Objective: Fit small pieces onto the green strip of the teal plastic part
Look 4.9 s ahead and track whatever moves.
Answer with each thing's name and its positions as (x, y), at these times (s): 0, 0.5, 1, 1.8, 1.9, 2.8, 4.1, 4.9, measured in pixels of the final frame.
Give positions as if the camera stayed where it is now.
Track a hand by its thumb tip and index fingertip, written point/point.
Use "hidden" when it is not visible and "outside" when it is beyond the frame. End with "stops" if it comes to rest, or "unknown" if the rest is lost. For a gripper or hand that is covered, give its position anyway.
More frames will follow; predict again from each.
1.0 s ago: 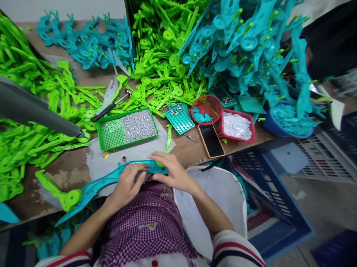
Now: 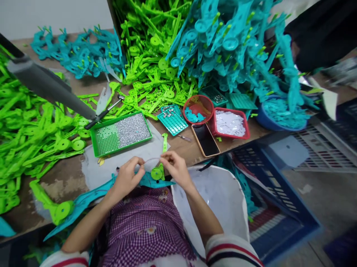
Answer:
left hand: (141, 166)/(142, 166) (158, 163)/(160, 164) (158, 165)/(160, 165) (163, 159)/(163, 144) (164, 158)/(164, 143) (165, 159)/(166, 145) (161, 147)/(163, 149) (158, 156)/(163, 156)
right hand: (161, 161)/(161, 162) (162, 164)/(161, 161) (159, 165)/(159, 164) (168, 148)/(166, 148) (168, 145)/(167, 145) (167, 146)/(164, 147) stops

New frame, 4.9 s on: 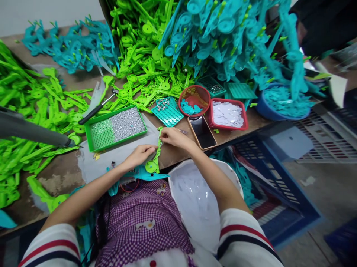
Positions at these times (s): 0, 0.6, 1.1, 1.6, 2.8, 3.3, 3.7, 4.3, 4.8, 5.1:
left hand: (154, 149)/(159, 148) (158, 154)/(156, 155) (159, 154)/(154, 153) (158, 154)/(156, 151) (157, 154)/(157, 156) stops
right hand: (162, 138)/(161, 141) (161, 138)/(162, 140) (162, 138)/(161, 140) (165, 145)/(159, 142) (165, 144)/(161, 142) (168, 143)/(166, 142) (161, 138)/(160, 137) stops

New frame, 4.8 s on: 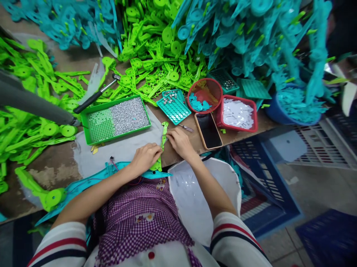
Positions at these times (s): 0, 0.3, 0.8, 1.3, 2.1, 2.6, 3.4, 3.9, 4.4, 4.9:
left hand: (160, 151)/(160, 154) (159, 151)/(160, 154) (159, 151)/(160, 154) (160, 151)/(160, 154) (160, 151)/(160, 153) (160, 151)/(160, 153) (160, 151)/(160, 154) (159, 152)/(160, 154) (160, 151)/(161, 154) (163, 139)/(163, 136)

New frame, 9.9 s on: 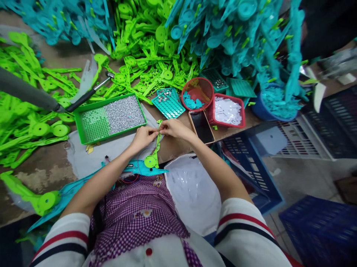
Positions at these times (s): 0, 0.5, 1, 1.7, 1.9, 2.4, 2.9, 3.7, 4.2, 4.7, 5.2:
left hand: (158, 132)/(160, 132) (159, 133)/(161, 132) (161, 135)/(159, 131) (160, 134)/(162, 135) (159, 132)/(161, 136) (161, 134)/(161, 134) (156, 136)/(159, 131) (157, 138)/(158, 130) (151, 145)/(151, 140) (150, 160)/(154, 157) (144, 163)/(154, 156)
right hand: (160, 132)/(160, 133) (159, 131)/(158, 131) (160, 135)/(158, 132) (164, 133)/(160, 132) (164, 133)/(160, 133) (165, 133)/(160, 131) (163, 134)/(160, 132) (162, 133)/(160, 131) (159, 140)/(156, 138) (153, 143)/(158, 138) (154, 145)/(156, 139)

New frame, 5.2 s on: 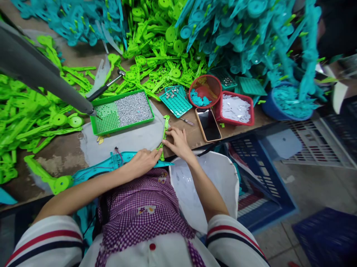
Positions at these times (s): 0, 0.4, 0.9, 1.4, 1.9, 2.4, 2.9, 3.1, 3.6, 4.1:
long curved teal plastic part: (116, 161) (116, 161) (116, 161) (116, 161) (116, 161) (116, 161) (108, 161) (116, 173) stops
left hand: (151, 157)/(161, 150) (151, 157)/(161, 150) (151, 156)/(162, 150) (146, 158)/(157, 152) (143, 158)/(153, 154) (141, 159)/(151, 155) (136, 160)/(141, 159) (134, 157)/(141, 157) (136, 154)/(138, 158) (136, 155)/(136, 161)
right hand: (161, 139)/(163, 135) (162, 139)/(163, 135) (161, 139)/(163, 134) (162, 140)/(162, 132) (162, 140)/(160, 132) (162, 141)/(161, 133) (152, 160)/(148, 156) stops

